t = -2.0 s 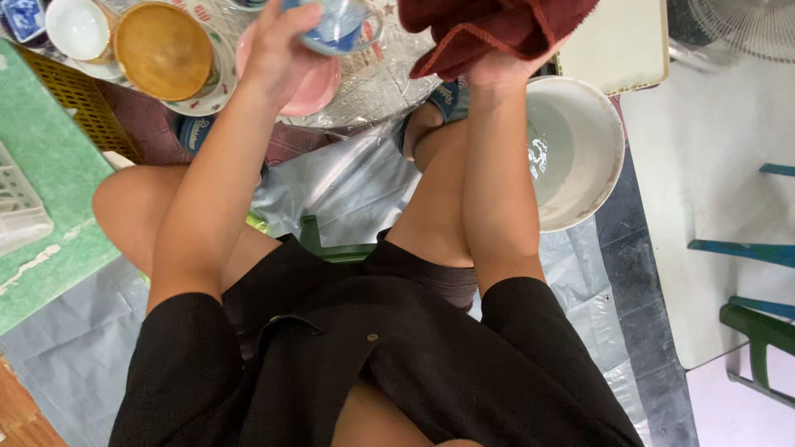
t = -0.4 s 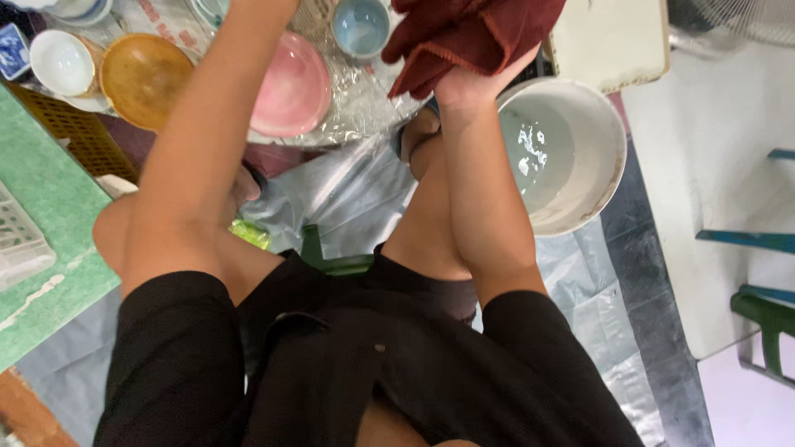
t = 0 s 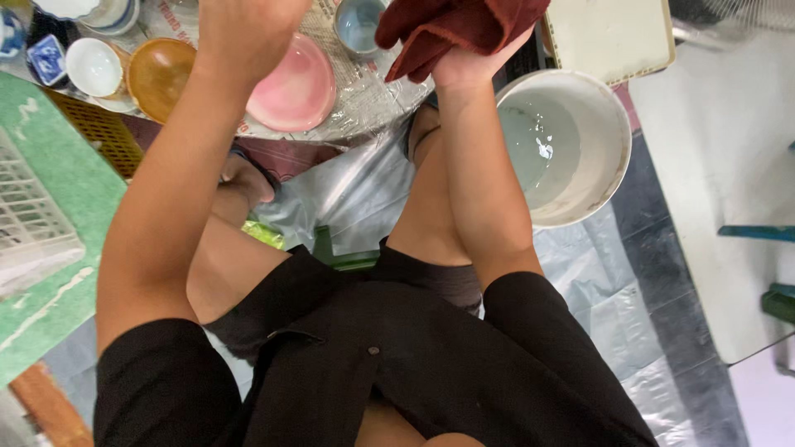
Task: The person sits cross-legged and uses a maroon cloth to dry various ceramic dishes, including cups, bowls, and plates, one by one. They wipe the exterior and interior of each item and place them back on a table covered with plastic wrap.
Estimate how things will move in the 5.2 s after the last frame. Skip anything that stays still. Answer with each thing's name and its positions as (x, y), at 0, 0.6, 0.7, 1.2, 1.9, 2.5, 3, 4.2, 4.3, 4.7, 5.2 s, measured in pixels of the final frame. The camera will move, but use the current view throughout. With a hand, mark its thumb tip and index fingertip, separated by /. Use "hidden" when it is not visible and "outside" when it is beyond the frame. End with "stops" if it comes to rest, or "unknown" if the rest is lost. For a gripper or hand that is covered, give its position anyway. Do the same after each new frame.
maroon cloth: (457, 27) (671, 278) (660, 290) (652, 266) (404, 197) (366, 116) (386, 152) (371, 154) (361, 160) (382, 135) (384, 139)
cream mug with blue print: hidden (614, 117) (633, 130) (686, 150) (350, 197) (264, 134) (285, 165) (307, 139) (303, 146) (303, 151) (326, 123)
right hand: outside (678, 282)/(693, 234) (670, 287)/(685, 247) (646, 255)/(668, 215) (394, 228)/(356, 172) (357, 120)/(348, 90) (343, 145)/(341, 129) (332, 172)/(316, 162) (329, 173)/(314, 161) (346, 163)/(331, 144) (336, 149)/(321, 125)

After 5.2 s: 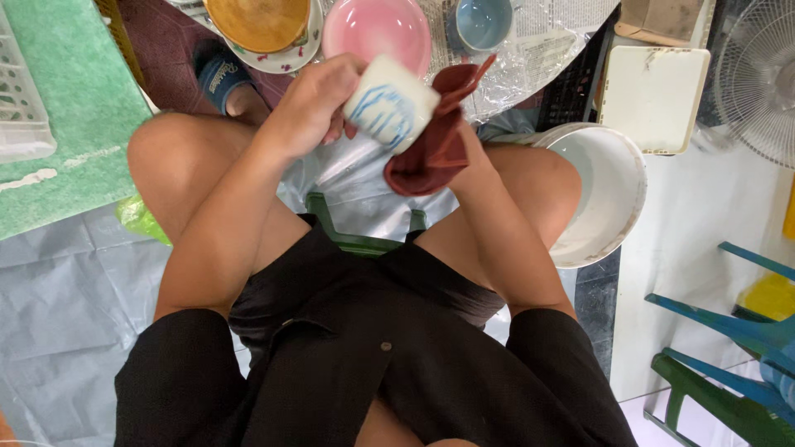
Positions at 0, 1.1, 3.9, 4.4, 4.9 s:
maroon cloth: (435, 139) (417, 143) (654, 89) (602, 83) (600, 85)
cream mug with blue print: (390, 104) (358, 119) outside outside outside
left hand: (348, 71)/(377, 88) (333, 90)/(373, 84) outside unknown
right hand: (382, 133)/(376, 103) (371, 147)/(371, 111) (607, 69)/(613, 62) (569, 80)/(564, 96) (563, 77)/(559, 104)

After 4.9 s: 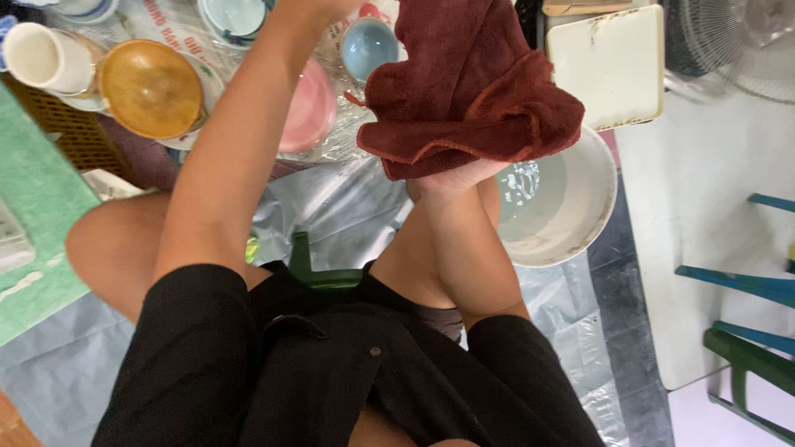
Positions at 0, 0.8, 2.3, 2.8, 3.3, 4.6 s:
maroon cloth: (466, 97) (617, 318) (320, 139) (330, 159) (336, 167) (331, 153)
small orange patterned bowl: hidden (550, 162) (264, 124) (249, 154) (259, 156) (238, 133)
left hand: (385, 9)/(366, 5) (548, 164)/(552, 161) (250, 105)/(276, 113) (264, 187)/(254, 113) (281, 191)/(259, 113) (253, 183)/(226, 84)
right hand: (426, 99)/(435, 122) (614, 294)/(594, 320) (295, 162)/(281, 136) (302, 185)/(285, 156) (308, 157)/(295, 150) (310, 118)/(295, 106)

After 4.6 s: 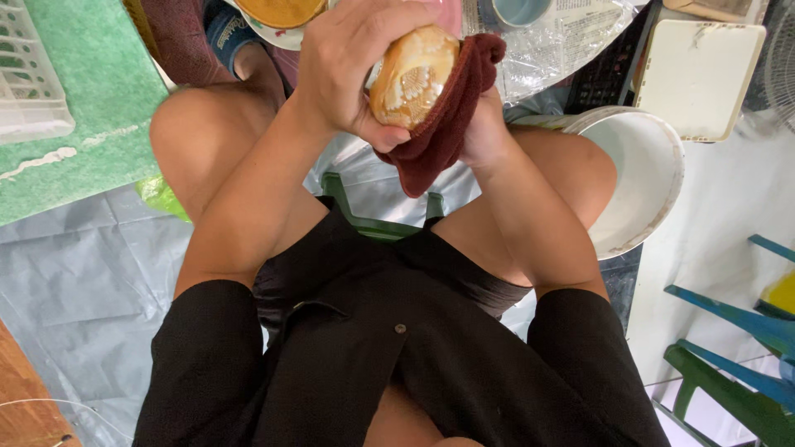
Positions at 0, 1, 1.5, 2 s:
maroon cloth: (447, 118) (451, 108) (420, 96) (478, 80)
small orange patterned bowl: (414, 78) (411, 98) (423, 94) (435, 91)
left hand: (410, 138)/(420, 17) (422, 151)/(415, 24) (416, 85)/(434, 78) (463, 131)/(429, 19)
right hand: (445, 75)/(418, 55) (401, 88)/(375, 64) (402, 93)/(390, 53) (438, 91)/(435, 53)

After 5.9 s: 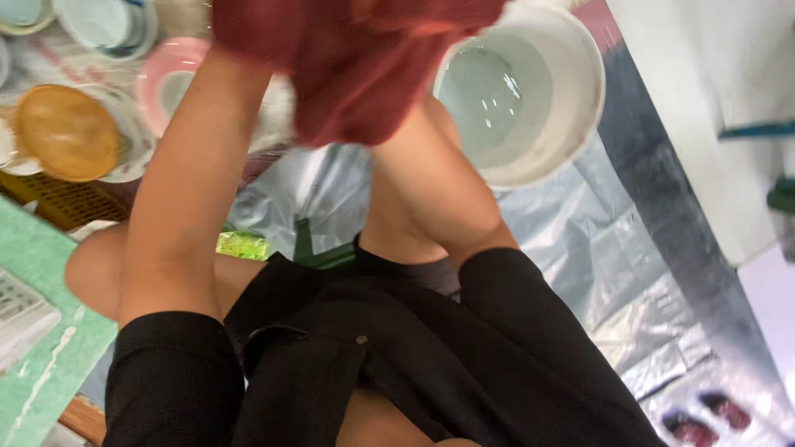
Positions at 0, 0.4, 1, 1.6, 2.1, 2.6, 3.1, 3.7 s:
maroon cloth: (354, 52) (211, 103) (371, 67) (354, 71) (215, 201) (289, 164) (281, 149) (296, 159)
small orange patterned bowl: hidden hidden hidden (153, 150) (178, 163) (192, 201) (223, 177) (198, 186)
right hand: (427, 10)/outside (434, 105)/(436, 89) (434, 86)/(439, 60) (274, 129)/(263, 69) (254, 200)/(197, 173) (266, 133)/(243, 144) (272, 193)/(264, 193) (279, 138)/(259, 130)

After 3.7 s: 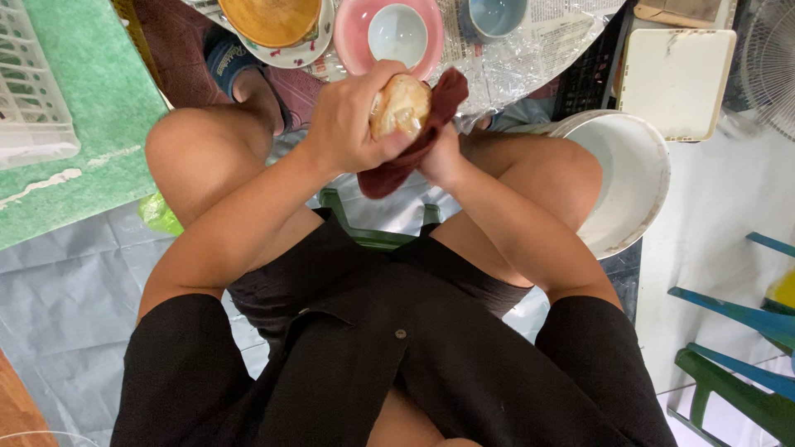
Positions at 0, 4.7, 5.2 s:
maroon cloth: (420, 134) (660, 70) (595, 244)
small orange patterned bowl: (400, 109) (400, 26) (400, 26)
right hand: (420, 109)/(401, 94) (603, 58)/(644, 14) (556, 243)/(582, 191)

